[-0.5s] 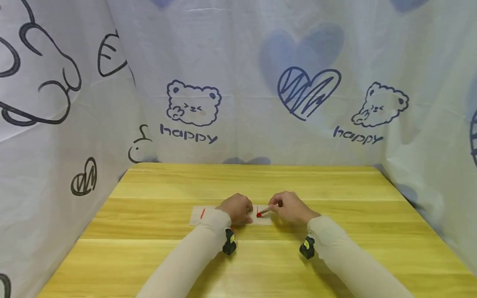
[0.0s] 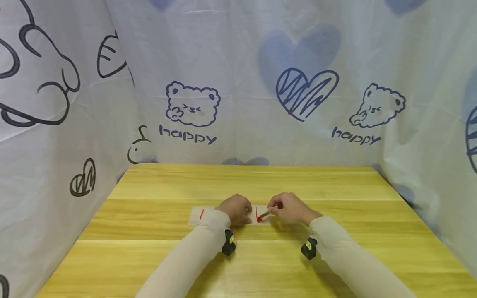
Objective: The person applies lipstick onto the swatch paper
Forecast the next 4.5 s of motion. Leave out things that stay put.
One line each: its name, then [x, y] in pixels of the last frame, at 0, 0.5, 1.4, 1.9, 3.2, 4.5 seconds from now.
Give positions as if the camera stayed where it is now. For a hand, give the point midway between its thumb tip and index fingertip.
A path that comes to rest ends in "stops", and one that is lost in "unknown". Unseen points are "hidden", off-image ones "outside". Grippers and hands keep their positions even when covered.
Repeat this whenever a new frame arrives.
red lipstick in silver tube: [267, 214] [272, 198] [254, 205] [249, 208] [248, 203] [260, 211]
left hand: [250, 213] [250, 203] [250, 198] [247, 199] [243, 196] [225, 218]
right hand: [265, 207] [270, 194] [259, 197] [254, 202] [251, 200] [260, 210]

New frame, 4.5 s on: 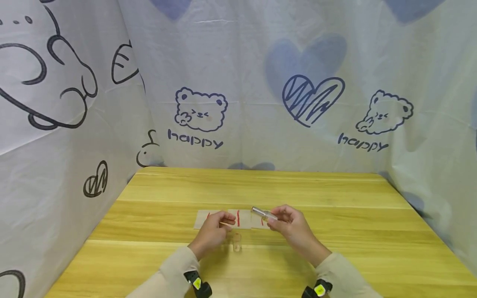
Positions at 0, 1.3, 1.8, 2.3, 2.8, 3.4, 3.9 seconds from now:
red lipstick in silver tube: [265, 214] [265, 215] [259, 222] [257, 225] [257, 226] [260, 228] [284, 217]
clear lipstick cap: [237, 243] [235, 237] [235, 223] [240, 226] [243, 226] [248, 223] [278, 203]
left hand: [230, 221] [236, 232] [237, 227] [248, 225] [250, 226] [244, 219] [209, 223]
right hand: [265, 214] [265, 215] [260, 219] [258, 221] [257, 221] [257, 222] [279, 210]

